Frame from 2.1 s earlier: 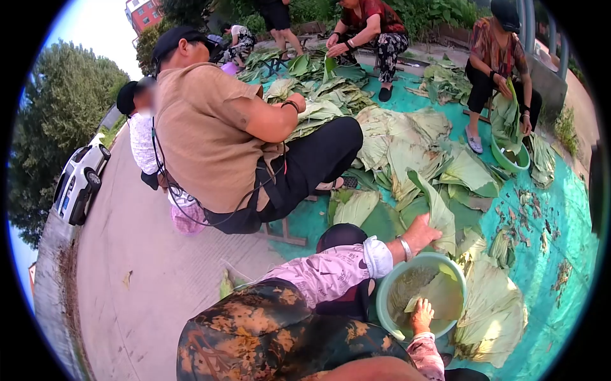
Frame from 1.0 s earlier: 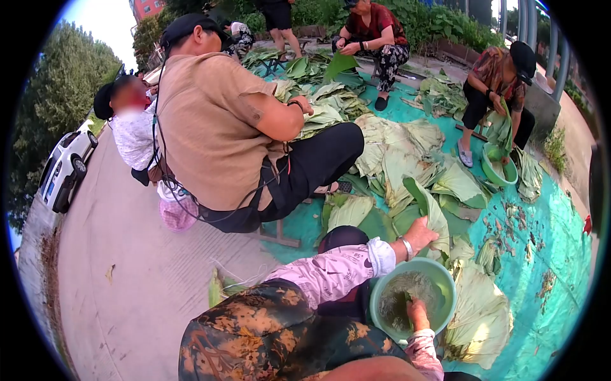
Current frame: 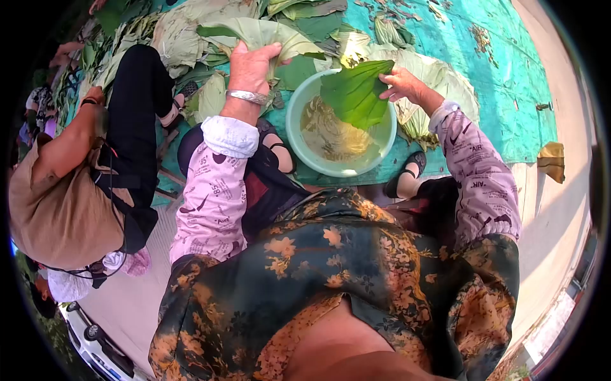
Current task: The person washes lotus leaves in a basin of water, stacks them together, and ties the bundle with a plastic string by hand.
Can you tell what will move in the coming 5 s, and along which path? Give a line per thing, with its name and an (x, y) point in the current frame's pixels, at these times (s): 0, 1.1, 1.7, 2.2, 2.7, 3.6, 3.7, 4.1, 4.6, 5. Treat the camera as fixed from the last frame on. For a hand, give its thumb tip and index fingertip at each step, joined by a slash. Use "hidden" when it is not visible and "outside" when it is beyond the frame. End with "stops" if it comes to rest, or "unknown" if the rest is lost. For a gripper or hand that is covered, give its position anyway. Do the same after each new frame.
folded lotus leaf: (358, 92) (453, 90) (414, 93) stops
folded lotus leaf: (263, 34) (340, 44) (332, 48) (316, 46) (265, 64) (318, 135) (316, 136) (323, 144) stops
left hand: (281, 44)/(270, 32) (337, 53)/(324, 39) (332, 59)/(323, 44) (327, 71)/(324, 54) (275, 37)/(316, 58) (250, 40)/(271, 51) (249, 41)/(269, 54) (251, 41)/(275, 52) unknown
right hand: (381, 76)/(377, 77) (437, 119)/(434, 103) (427, 115)/(429, 98) (420, 104)/(422, 82) (313, 111)/(299, 56) (322, 114)/(308, 99) (320, 127)/(310, 111) (329, 137)/(320, 123) (326, 144)/(319, 129) (326, 143)/(321, 130)

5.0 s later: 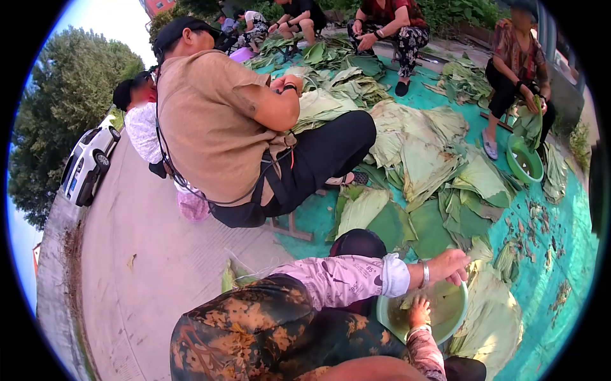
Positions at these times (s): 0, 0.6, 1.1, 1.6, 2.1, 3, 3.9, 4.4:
folded lotus leaf: (412, 307) (412, 303) (425, 300) (434, 296) (465, 288) (510, 351) (489, 324) (489, 324)
left hand: (470, 257)/(466, 268) (468, 251)/(465, 262) (467, 246)/(465, 255) (467, 246)/(465, 253) (465, 238)/(465, 246) (465, 256)/(462, 262) (469, 258)/(467, 263) (471, 247)/(470, 254)
right hand: (412, 308)/(418, 297) (409, 297)/(412, 297) (431, 286)/(435, 284) (447, 284)/(450, 280) (486, 282)/(484, 279) (493, 362)/(494, 364) (475, 369)/(475, 365) (489, 350)/(489, 344)

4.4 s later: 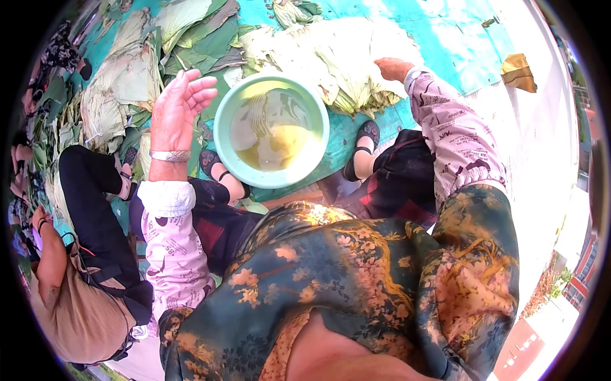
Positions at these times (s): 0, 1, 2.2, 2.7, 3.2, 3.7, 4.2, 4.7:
bundle of lotus leaves: (155, 162) (155, 162) (176, 166) (161, 169) (137, 148) (197, 2) (238, 5) (222, 13)
white plastic string: hidden hidden (165, 176) (152, 179) (122, 152) (151, 25) (206, 9) (202, 1)
left hand: (182, 74)/(200, 72) (181, 231)/(183, 230) (189, 197)/(192, 203) (172, 192)/(174, 188) (140, 166)/(135, 158) (166, 87)/(166, 52) (191, 85)/(176, 53) (194, 98)/(197, 65)
right hand: (384, 69)/(377, 67) (374, 61)/(371, 56) (363, 65)/(360, 60) (361, 61)/(358, 56) (288, 59)/(282, 49) (210, 11)/(183, 28) (253, 6)/(225, 6) (246, 14)/(223, 6)

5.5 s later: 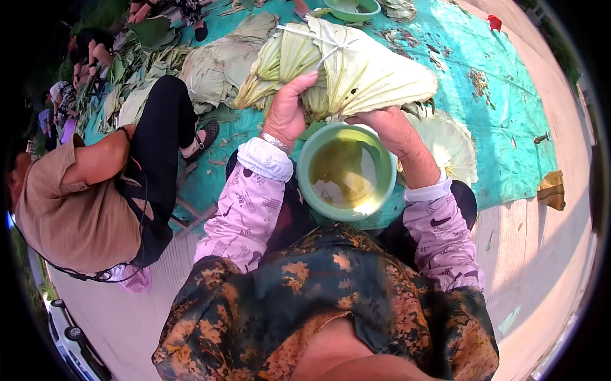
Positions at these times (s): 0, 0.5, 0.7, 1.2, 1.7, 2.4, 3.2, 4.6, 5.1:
bundle of lotus leaves: (339, 69) (309, 78) (322, 79) (318, 85) (338, 85) (349, 102) (351, 107) (319, 81) (331, 87)
white plastic string: (334, 46) (317, 53) (315, 60) (328, 74) (352, 71) (377, 76) (416, 72) (340, 112) (328, 107)
left hand: (312, 74)/(318, 62) (298, 76)/(302, 63) (307, 76)/(313, 65) (319, 86)/(322, 78) (335, 109)/(336, 85) (349, 127)/(353, 105) (346, 128)/(349, 110) (328, 105)/(334, 102) (312, 90)/(324, 85)
right hand: (353, 107)/(346, 98) (385, 95)/(375, 83) (356, 103)/(348, 81) (348, 101)/(340, 91) (386, 72)/(384, 70) (391, 76)/(388, 77) (437, 67)/(431, 61) (346, 120)/(344, 112) (343, 116)/(343, 109)

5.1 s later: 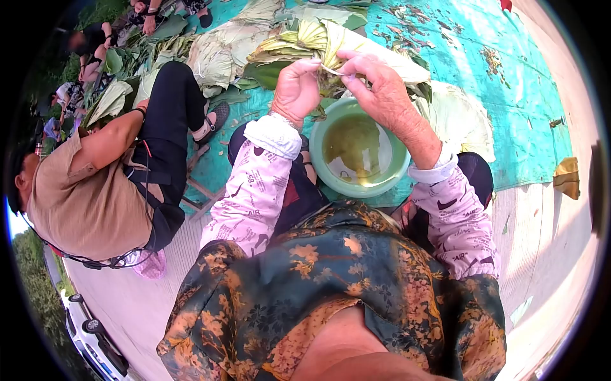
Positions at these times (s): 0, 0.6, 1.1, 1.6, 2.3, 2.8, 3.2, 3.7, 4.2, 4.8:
bundle of lotus leaves: (334, 52) (336, 58) (329, 43) (315, 42) (307, 48) (328, 53) (303, 42) (306, 50) (275, 52) (278, 58)
white plastic string: (331, 70) (318, 82) (316, 99) (322, 102) (320, 90) (385, 86) (465, 59) (303, 100) (317, 95) (378, 104)
left hand: (314, 56)/(327, 51) (321, 59)/(325, 52) (292, 46)/(303, 37) (277, 45)/(286, 36) (275, 45)/(282, 38) (289, 48)/(298, 40) (258, 51)/(263, 45) (280, 49)/(287, 41) (257, 47)/(257, 42) (269, 48)/(271, 43)
right hand: (348, 79)/(348, 72) (337, 92)/(337, 87) (334, 111)/(338, 110) (350, 85)/(349, 76) (334, 103)/(330, 106) (434, 42)/(424, 41) (505, 57)/(500, 50) (312, 94)/(310, 96) (330, 99)/(326, 105) (399, 81)/(394, 87)

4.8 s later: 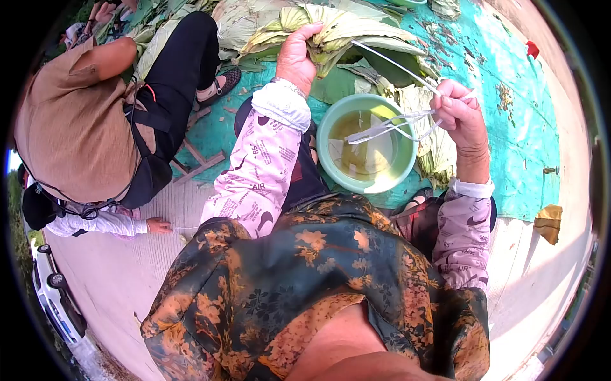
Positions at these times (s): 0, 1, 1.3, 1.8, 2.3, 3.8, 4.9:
bundle of lotus leaves: (339, 36) (294, 22) (291, 25) (297, 34) (285, 51) (317, 137) (317, 137)
white plastic string: (420, 112) (510, 104) (519, 126) (508, 115) (484, 119) outside (174, 99)
left hand: (320, 24)/(321, 19) (256, 35)/(262, 31) (253, 39)/(259, 34) (263, 40)/(267, 34) (259, 49)/(259, 40) (208, 176)/(209, 166) (159, 118)/(172, 108)
right hand: (446, 99)/(439, 102) (549, 146)/(549, 145) (552, 153)/(552, 153) (535, 129)/(533, 121) (529, 124)/(528, 116) outside (179, 68)/(174, 67)

